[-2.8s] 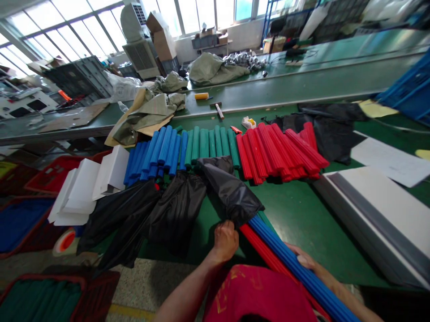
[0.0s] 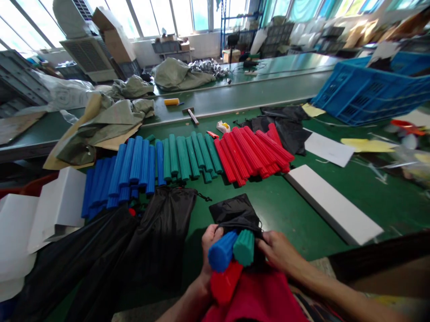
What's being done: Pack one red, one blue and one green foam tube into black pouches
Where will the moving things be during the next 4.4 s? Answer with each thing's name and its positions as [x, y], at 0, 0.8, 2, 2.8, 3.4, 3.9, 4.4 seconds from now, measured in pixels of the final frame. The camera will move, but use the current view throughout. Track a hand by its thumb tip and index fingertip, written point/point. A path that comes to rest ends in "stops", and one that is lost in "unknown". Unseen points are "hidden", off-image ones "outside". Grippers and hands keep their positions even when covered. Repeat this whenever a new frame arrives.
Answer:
black drawstring pouch: [236, 217] [244, 245] [222, 246] [188, 245] [180, 258] [156, 297] [167, 285]
bundle of red, blue and green foam tubes: [230, 258] [215, 237] [230, 270] [178, 231] [166, 247] [176, 249] [171, 256]
left hand: [226, 224]/[225, 229] [205, 207]/[201, 215] [193, 244]/[205, 227] [177, 224]/[171, 211] [157, 230]/[155, 234] [127, 267]/[141, 244] [132, 281]/[146, 256]
right hand: [257, 239]/[266, 250] [250, 225]/[267, 235] [232, 233]/[239, 245] [200, 218]/[208, 228] [199, 235]/[214, 244] [201, 233]/[215, 239] [205, 239]/[227, 245]

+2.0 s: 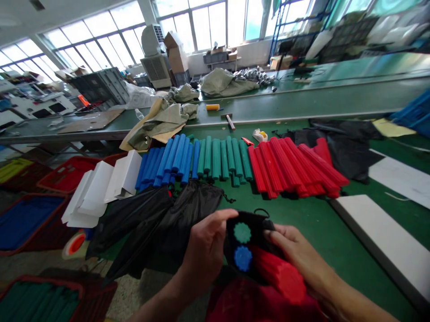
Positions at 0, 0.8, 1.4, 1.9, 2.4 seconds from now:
black drawstring pouch: [250, 238] [219, 226] [213, 233] [196, 250] [204, 245]
bundle of red, blue and green foam tubes: [255, 259] [213, 213] [203, 221] [214, 222] [209, 227]
left hand: [226, 225]/[237, 216] [214, 206]/[208, 197] [200, 205]/[195, 209] [183, 219]/[189, 210] [183, 231]/[191, 219]
right hand: [260, 231]/[266, 245] [232, 209]/[238, 220] [231, 221]/[243, 233] [234, 218]/[245, 228] [238, 224]/[256, 237]

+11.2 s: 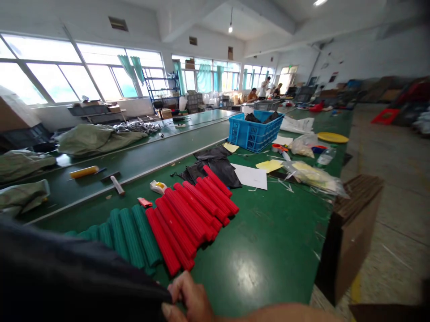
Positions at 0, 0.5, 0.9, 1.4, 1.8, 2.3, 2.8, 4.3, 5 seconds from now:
black drawstring pouch: [71, 277] [148, 305] [176, 309] outside outside outside outside outside outside
right hand: [164, 312]/[176, 306] [214, 254]/[187, 287] [237, 244]/[223, 256] [235, 304]/[237, 306] [236, 319]/[241, 318] [229, 310]/[236, 316] [232, 294]/[239, 297] outside [205, 317]/[211, 321]

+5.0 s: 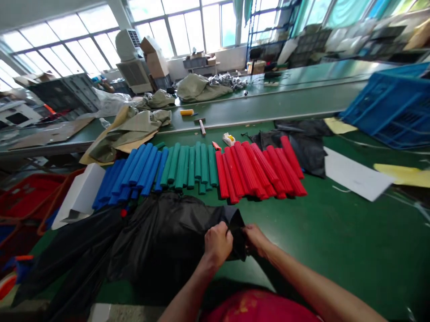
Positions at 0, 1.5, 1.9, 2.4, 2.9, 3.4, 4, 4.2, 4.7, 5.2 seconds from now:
black drawstring pouch: [198, 229] [204, 236] [204, 236] [204, 236] [204, 236] [204, 236] [204, 236] [204, 236] [204, 239] [202, 233]
red foam tube: [292, 157] hidden [227, 155] [203, 169] [198, 179] [206, 176] [208, 175] [209, 179] [257, 196] [319, 269]
green foam tube: [212, 166] [212, 166] [205, 162] [211, 181] [225, 182] [228, 183] [225, 182] [224, 180] [258, 186] [310, 253]
blue foam tube: [161, 170] [161, 170] [161, 170] [161, 170] [161, 168] [150, 170] [217, 183] [216, 180] [269, 203] [322, 269]
left hand: [226, 231]/[226, 233] [220, 201]/[218, 209] [207, 177]/[203, 176] [214, 201]/[210, 197] [156, 187]/[155, 183] [151, 173]/[149, 179] [214, 210]/[214, 197] [221, 205]/[222, 195] [253, 245]/[249, 241] [251, 245]/[248, 245]

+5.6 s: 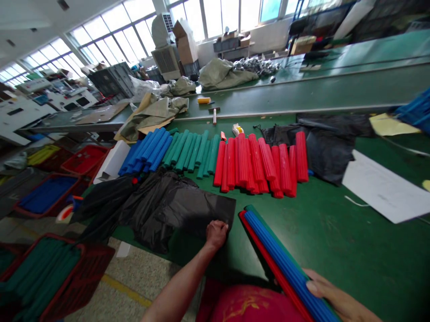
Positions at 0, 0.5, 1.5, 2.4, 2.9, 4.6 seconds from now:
black drawstring pouch: [198, 211] [191, 205] [207, 192] [228, 206] [226, 212] [330, 228]
red foam tube: [273, 267] [268, 276] [280, 283] [277, 285] hidden outside
green foam tube: [286, 255] [280, 260] [284, 257] [292, 265] hidden outside
blue foam tube: [288, 270] [281, 275] [294, 279] [297, 288] hidden outside
left hand: [226, 225]/[227, 230] [216, 225]/[219, 223] [247, 223]/[250, 224] [264, 262]/[266, 264] [306, 302]/[304, 310] outside
right hand: [309, 284]/[291, 275] [310, 292]/[283, 271] [298, 275]/[274, 258] [289, 270]/[270, 254] unknown

